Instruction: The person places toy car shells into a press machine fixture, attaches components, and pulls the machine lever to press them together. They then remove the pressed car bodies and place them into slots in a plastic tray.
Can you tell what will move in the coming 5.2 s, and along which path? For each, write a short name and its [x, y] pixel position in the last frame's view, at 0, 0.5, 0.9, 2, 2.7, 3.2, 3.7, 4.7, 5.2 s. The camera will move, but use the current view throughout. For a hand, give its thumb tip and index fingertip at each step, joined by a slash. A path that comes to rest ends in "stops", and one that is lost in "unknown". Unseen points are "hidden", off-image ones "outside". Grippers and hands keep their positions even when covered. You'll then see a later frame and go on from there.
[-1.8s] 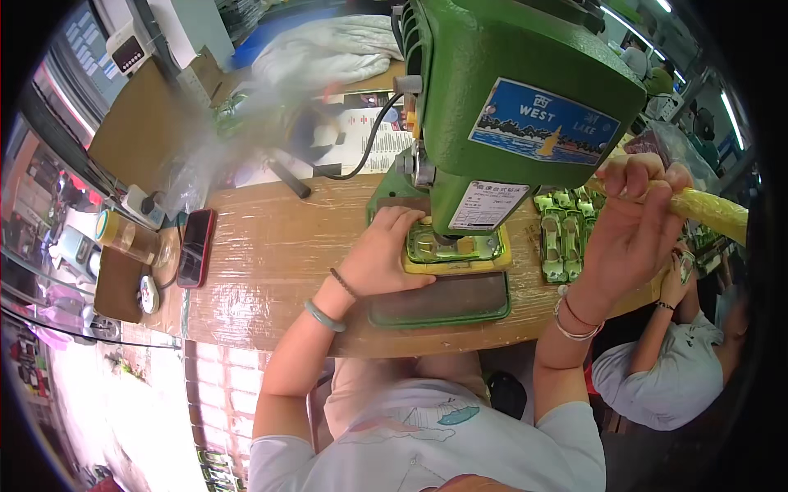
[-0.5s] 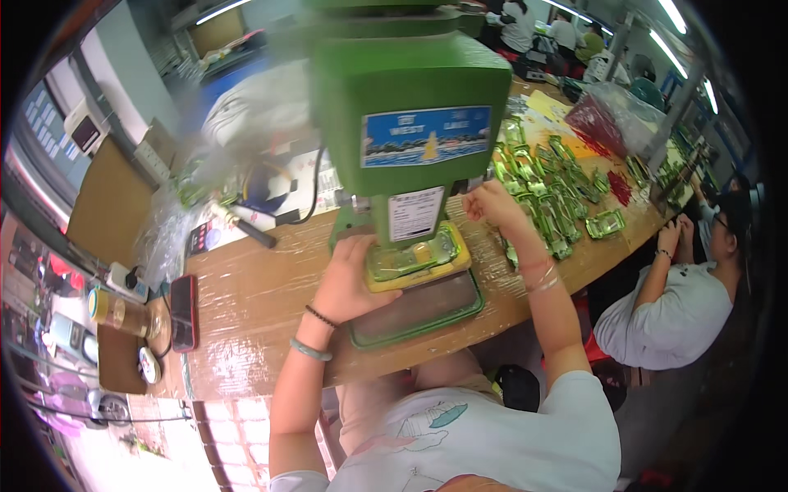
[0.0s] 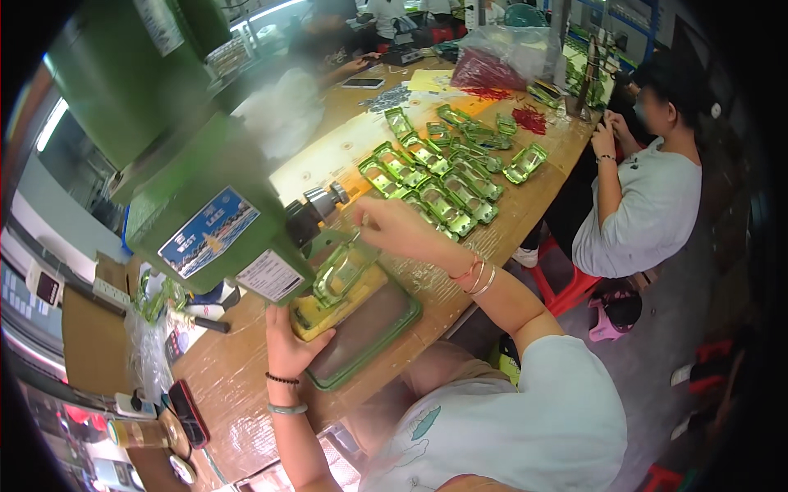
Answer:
green toy car shell: [345, 271] [560, 179] [529, 148] [533, 155] [533, 155] [533, 155] [533, 155] [533, 155] hidden
green toy car shell: hidden hidden hidden hidden [291, 453] [336, 408] [281, 369] [330, 294] [328, 295]
left hand: [330, 334]/[291, 295] [327, 336]/[289, 297] [301, 384]/[263, 359] outside [282, 474]/[275, 448] [357, 424]/[312, 401] [285, 396]/[252, 374] [333, 333]/[288, 289] [333, 331]/[286, 286]
right hand: [364, 230]/[361, 221] [577, 189]/[578, 183] [528, 157]/[535, 152] [478, 210]/[477, 205] [333, 466]/[296, 458] [348, 391]/[329, 383] [377, 341]/[361, 328] [363, 240]/[373, 233] [289, 62]/[287, 63]

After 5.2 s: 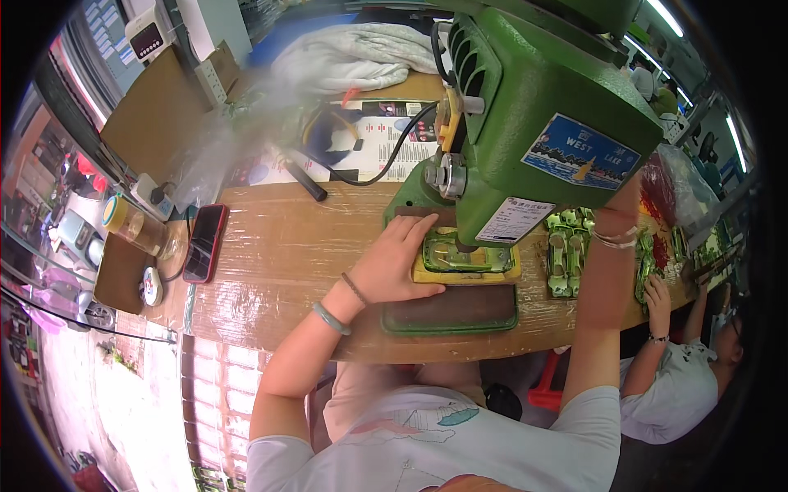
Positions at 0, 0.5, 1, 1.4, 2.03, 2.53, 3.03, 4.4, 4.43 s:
green toy car shell: [467, 255] [470, 255] [471, 254] [466, 254] [461, 255] [458, 256] [456, 256] [602, 267] [609, 272]
yellow press lever handle: hidden [687, 209] [687, 233] [665, 282] [698, 216] [694, 237] [659, 298] hidden hidden
yellow fixture block: [467, 264] [471, 264] [471, 264] [467, 264] [463, 265] [459, 266] [458, 266] [453, 256] [452, 256]
right hand: [607, 66]/[596, 60] [715, 214]/[695, 177] [711, 248]/[693, 212] [679, 307]/[671, 273] [704, 216]/[688, 190] [702, 242]/[688, 215] [662, 299]/[668, 280] [623, 283]/[627, 276] [628, 291]/[631, 285]

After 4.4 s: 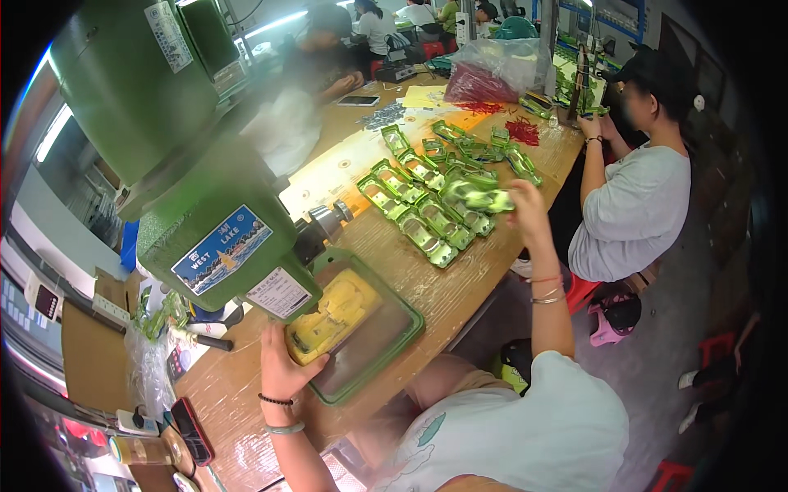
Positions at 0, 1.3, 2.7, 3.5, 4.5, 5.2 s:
green toy car shell: hidden outside [343, 406] [331, 312] stops
yellow press lever handle: hidden hidden hidden hidden [400, 91] [449, 219]
yellow fixture block: [332, 316] [318, 328] [318, 328] [333, 323] stops
left hand: [322, 357]/[290, 318] outside [349, 438]/[306, 413] [332, 338]/[298, 304] [337, 350]/[289, 301] [334, 353]/[289, 305]
right hand: [508, 193]/[508, 185] [416, 360]/[404, 357] [360, 383]/[341, 370] [354, 284]/[364, 276] [372, 79]/[346, 74] [476, 218]/[446, 200]

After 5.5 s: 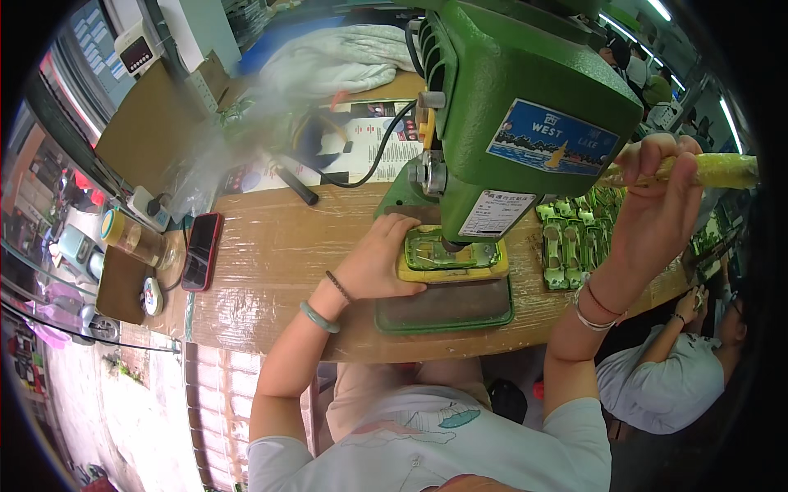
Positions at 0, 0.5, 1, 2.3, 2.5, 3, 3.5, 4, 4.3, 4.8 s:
green toy car shell: [452, 251] [458, 250] [457, 252] [458, 250] [450, 248] [590, 245] hidden hidden hidden hidden
green toy car shell: hidden hidden hidden hidden hidden hidden hidden [253, 487] outside [237, 396]
yellow press lever handle: [696, 170] [683, 211] [682, 218] hidden hidden hidden hidden hidden hidden hidden
left hand: [419, 285]/[418, 222] [429, 286]/[423, 221] [427, 287]/[422, 222] [424, 284]/[425, 223] [418, 282]/[417, 223] [408, 281]/[410, 219] [416, 284]/[406, 226] [250, 459]/[249, 463] [254, 483]/[259, 483] [261, 400]/[254, 382]
right hand: [697, 173]/[672, 142] [698, 213]/[676, 186] [698, 223]/[677, 194] [528, 177]/[515, 177] [497, 228]/[503, 226] [620, 251]/[621, 247] [627, 292]/[630, 286] [547, 301]/[541, 295] [476, 341]/[468, 333] [355, 409]/[333, 383]

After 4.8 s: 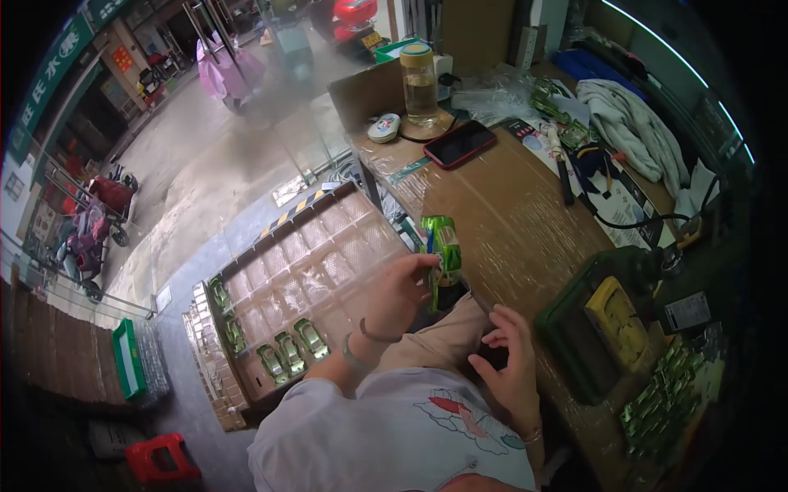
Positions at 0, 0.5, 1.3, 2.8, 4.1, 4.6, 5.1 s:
green toy car shell: [441, 252] [584, 355] [631, 323] [636, 316] [640, 309] stops
left hand: [421, 275]/[432, 259] [540, 376]/[583, 327] [600, 328]/[622, 300] [586, 332]/[620, 290] [582, 319]/[617, 286] unknown
right hand: [478, 352]/[492, 319] [568, 359]/[572, 340] [628, 338]/[632, 344] unknown

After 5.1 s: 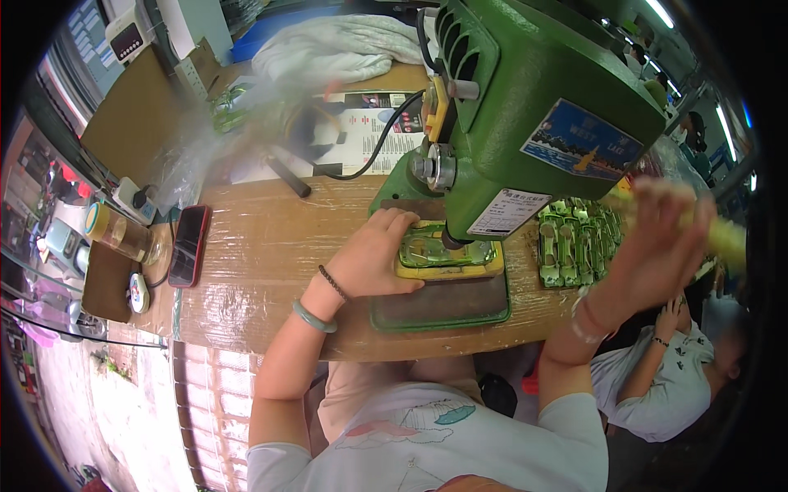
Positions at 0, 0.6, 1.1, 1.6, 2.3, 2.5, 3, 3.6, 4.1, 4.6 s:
green toy car shell: [447, 250] [443, 249] [568, 239] hidden hidden hidden hidden [649, 275] stops
green toy car shell: hidden hidden hidden hidden outside outside [287, 345] [395, 269] [441, 247] [446, 248]
yellow fixture block: [449, 260] [443, 258] [439, 252] [441, 244] [441, 244] [441, 244] [441, 244] [441, 244] [446, 258] [448, 258]
left hand: [417, 281]/[416, 220] [411, 280]/[410, 218] [401, 281]/[405, 220] [402, 289]/[393, 232] outside outside [296, 391]/[301, 357] [385, 305]/[368, 250] [435, 271]/[422, 213] [424, 285]/[421, 213]
right hand: [703, 230]/[694, 193] [506, 218]/[504, 218] [602, 246]/[604, 237] [641, 292]/[645, 287] [477, 342]/[464, 334] [449, 354]/[434, 337] [341, 375]/[318, 354] [489, 285]/[477, 275] [479, 235]/[492, 234] [529, 172]/[521, 174]

